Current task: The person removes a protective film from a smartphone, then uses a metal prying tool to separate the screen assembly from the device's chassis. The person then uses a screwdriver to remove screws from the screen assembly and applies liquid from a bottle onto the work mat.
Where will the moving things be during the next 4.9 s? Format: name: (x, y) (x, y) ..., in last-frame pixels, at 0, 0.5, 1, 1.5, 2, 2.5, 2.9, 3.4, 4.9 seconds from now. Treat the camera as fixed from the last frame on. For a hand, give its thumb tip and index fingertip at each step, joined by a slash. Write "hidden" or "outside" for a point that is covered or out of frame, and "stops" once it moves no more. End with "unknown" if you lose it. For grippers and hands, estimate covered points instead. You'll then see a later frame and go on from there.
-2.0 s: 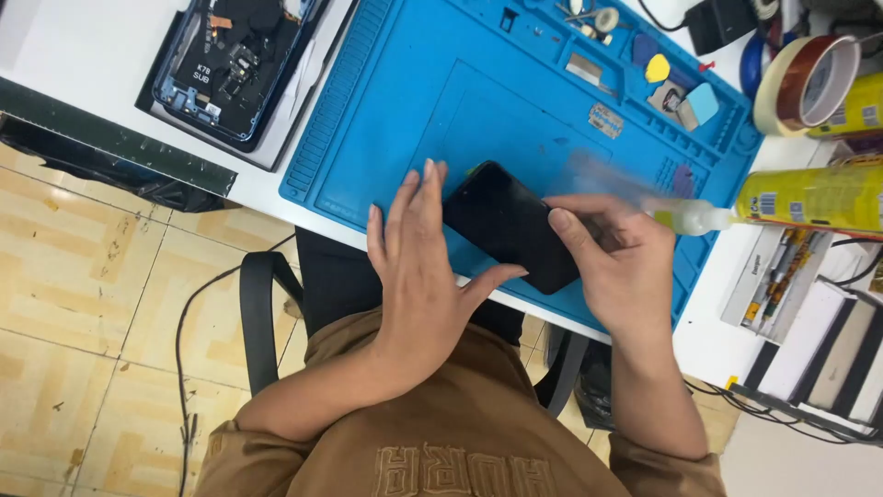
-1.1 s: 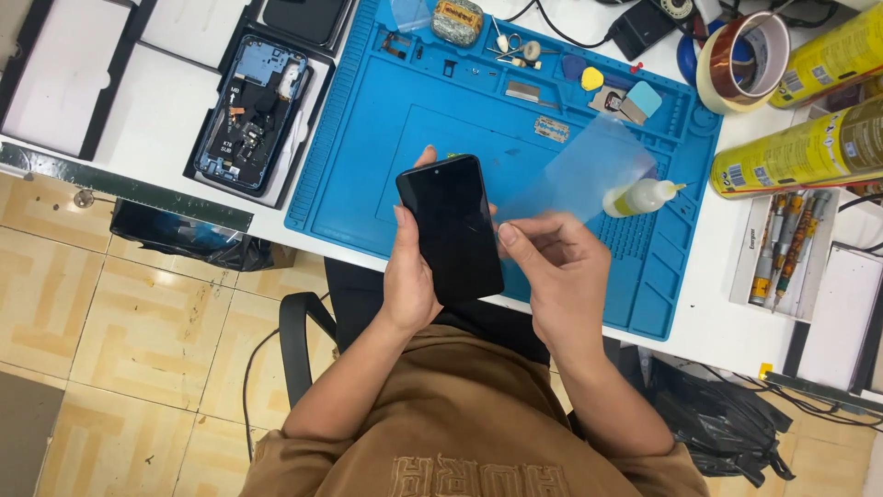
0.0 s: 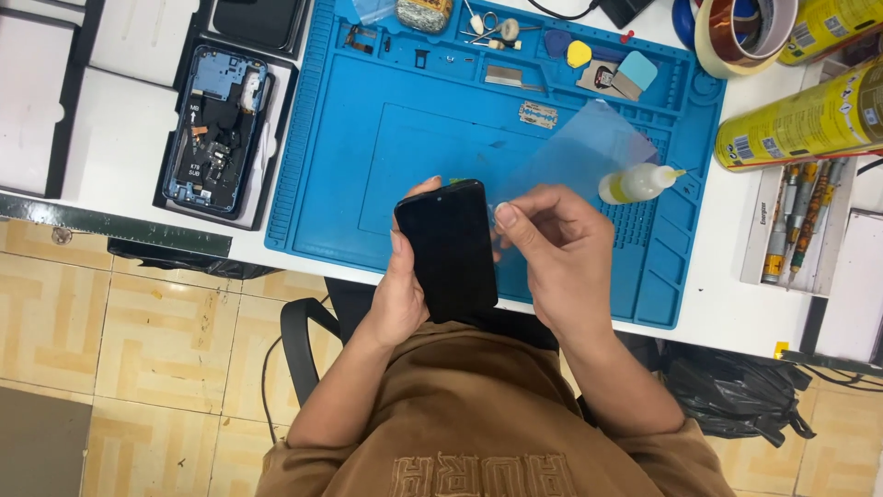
black smartphone: (448, 250) (450, 250) (453, 251) (451, 255) (451, 261) (446, 264) (447, 260) (440, 234) (443, 239)
clear plastic film sheet: (574, 166) (574, 151) (577, 151) (585, 152) (584, 137) (577, 152) (589, 170) (585, 183) (580, 191)
left hand: (389, 231)/(438, 181) (394, 230)/(443, 183) (398, 238)/(448, 192) (398, 238)/(452, 195) (398, 238)/(453, 201) (397, 245)/(454, 209) (388, 248)/(457, 221) (392, 230)/(455, 220) (393, 224)/(463, 220)
right hand: (491, 209)/(494, 212) (491, 199)/(494, 206) (492, 196)/(495, 203) (497, 191)/(504, 197) (502, 190)/(505, 183) (490, 187)/(494, 187) (498, 225)/(501, 210) (493, 217)/(494, 206) (493, 212)/(494, 205)

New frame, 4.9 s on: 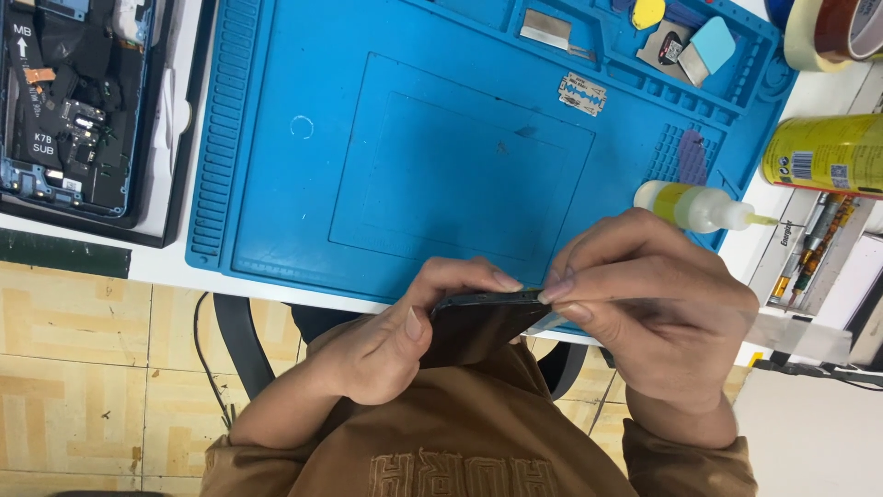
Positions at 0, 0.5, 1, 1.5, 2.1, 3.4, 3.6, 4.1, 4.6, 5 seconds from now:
clear plastic film sheet: (717, 318) (721, 314) (712, 316) (693, 314) (678, 312) (667, 234) (689, 251) (674, 211) (672, 238) (654, 253)
left hand: (411, 313)/(500, 281) (428, 310)/(509, 278) (431, 301)/(510, 278) (427, 303)/(511, 277) (426, 302)/(508, 275) (420, 301)/(497, 269) (428, 292)/(505, 263) (430, 288)/(498, 253) (433, 293)/(500, 252) (428, 295)/(502, 250)
right hand: (564, 304)/(561, 289) (572, 302)/(564, 287) (569, 300)/(564, 287) (566, 302)/(561, 285) (556, 298)/(558, 278) (588, 285)/(573, 252) (572, 283)/(568, 269) (574, 275)/(573, 254) (566, 279)/(568, 267) (552, 273)/(554, 265)

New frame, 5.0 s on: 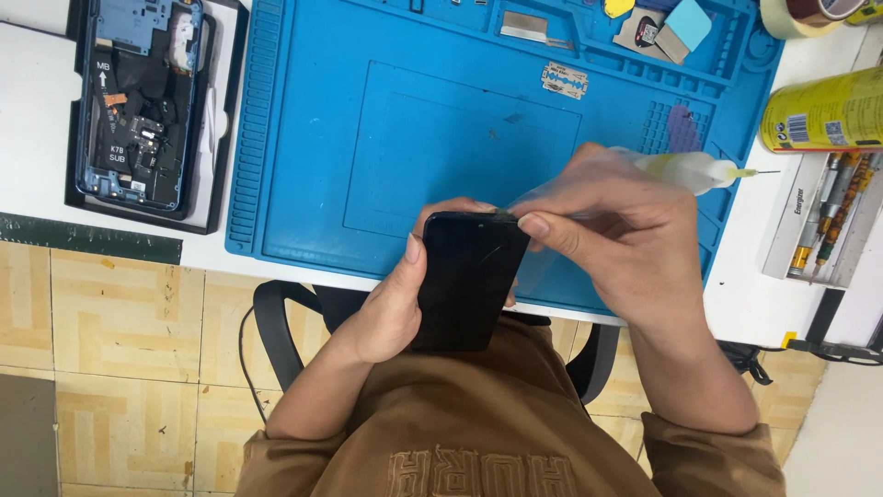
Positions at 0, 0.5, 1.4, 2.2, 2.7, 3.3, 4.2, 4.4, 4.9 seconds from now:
clear plastic film sheet: (607, 186) (598, 189) (594, 185) (589, 181) (587, 172) (581, 169) (571, 180) (566, 180) (549, 190)
right hand: (521, 216)/(522, 208) (520, 222)/(518, 209) (522, 219)/(527, 206) (499, 216)/(502, 203) (495, 193)/(507, 191) (494, 184)/(502, 187) (488, 186)/(496, 193) (484, 191)/(495, 193) (474, 193)/(486, 191)

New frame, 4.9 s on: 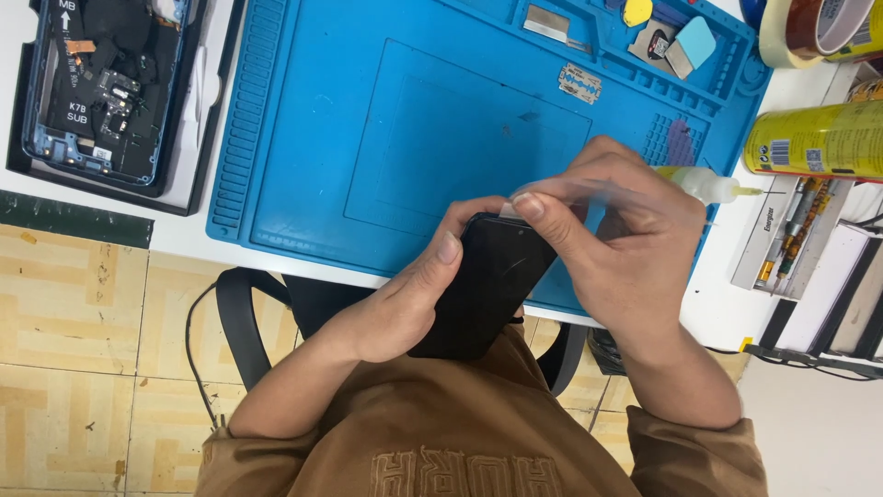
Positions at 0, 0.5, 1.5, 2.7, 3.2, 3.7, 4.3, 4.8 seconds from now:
black smartphone: (487, 283) (487, 288) (496, 296) (528, 293) (472, 261) (508, 267) (509, 270) (516, 264)
clear plastic film sheet: (600, 197) (580, 188) (552, 174) (472, 257) (455, 312) (542, 379) (510, 378) (514, 347)
left hand: (451, 238)/(512, 207) (455, 239)/(516, 208) (466, 249)/(519, 204) (437, 241)/(558, 216) (427, 269)/(459, 142) (490, 318)/(448, 178) (492, 332)/(451, 233) (494, 319)/(452, 236)
right hand: (519, 194)/(529, 193) (499, 205)/(506, 199) (497, 231)/(499, 221) (477, 259)/(500, 254) (407, 400)/(404, 241) (531, 335)/(539, 333) (510, 325)/(516, 342) (531, 312)/(523, 322)

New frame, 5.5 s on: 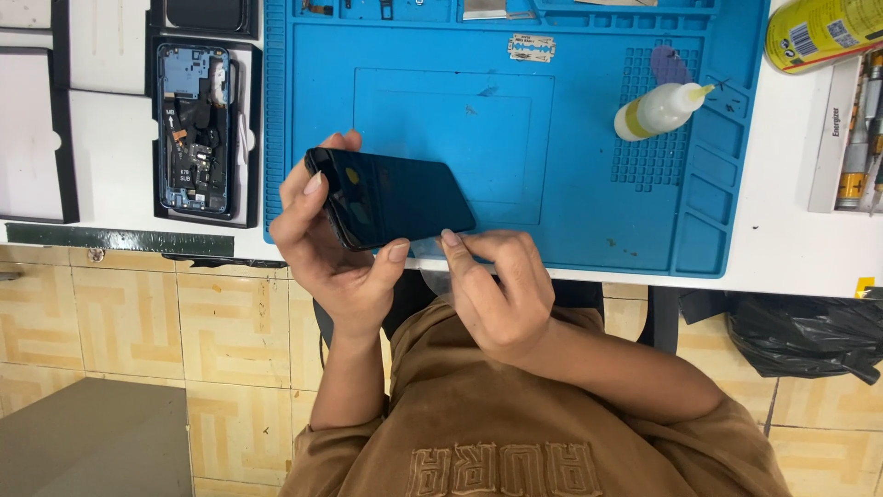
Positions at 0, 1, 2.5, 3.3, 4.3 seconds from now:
black smartphone: (389, 197) (380, 174) (372, 176) (362, 164) (385, 148)
clear plastic film sheet: (430, 262) (413, 241) (405, 213) (408, 240) (405, 250)
left hand: (402, 242)/(320, 186) (346, 217)/(296, 126) (346, 220)/(295, 137) (383, 217)/(338, 133) (385, 209)/(344, 118)
right hand: (446, 232)/(449, 243) (428, 121)/(411, 122) (434, 135)/(436, 152) (416, 223)/(391, 111) (428, 211)/(406, 104)

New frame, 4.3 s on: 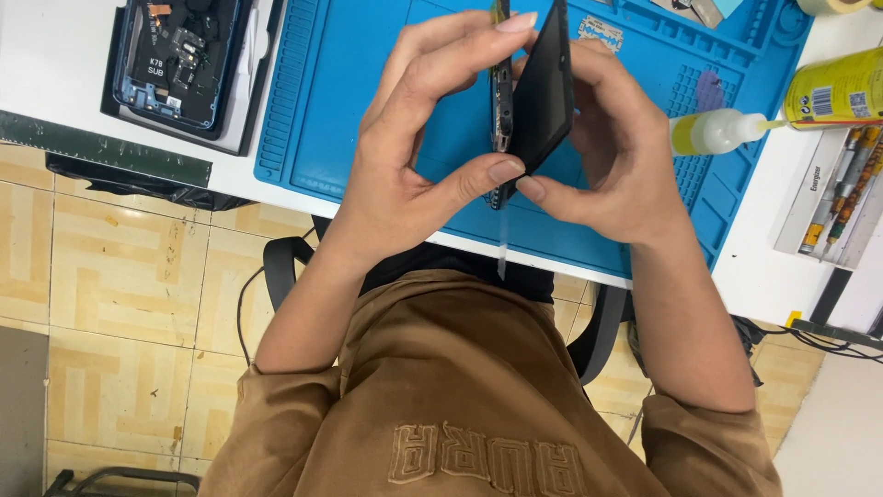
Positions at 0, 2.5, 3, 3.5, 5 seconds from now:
black smartphone: (516, 97) (528, 80) (589, 50) (672, 45) (580, 70)
clear plastic film sheet: (504, 221) (542, 171) (605, 194) (729, 233) (558, 135)
right hand: (521, 182)/(535, 52) (550, 88)/(538, 10) (590, 98)/(610, 12) (781, 102)/(845, 49) (620, 107)/(574, 19)

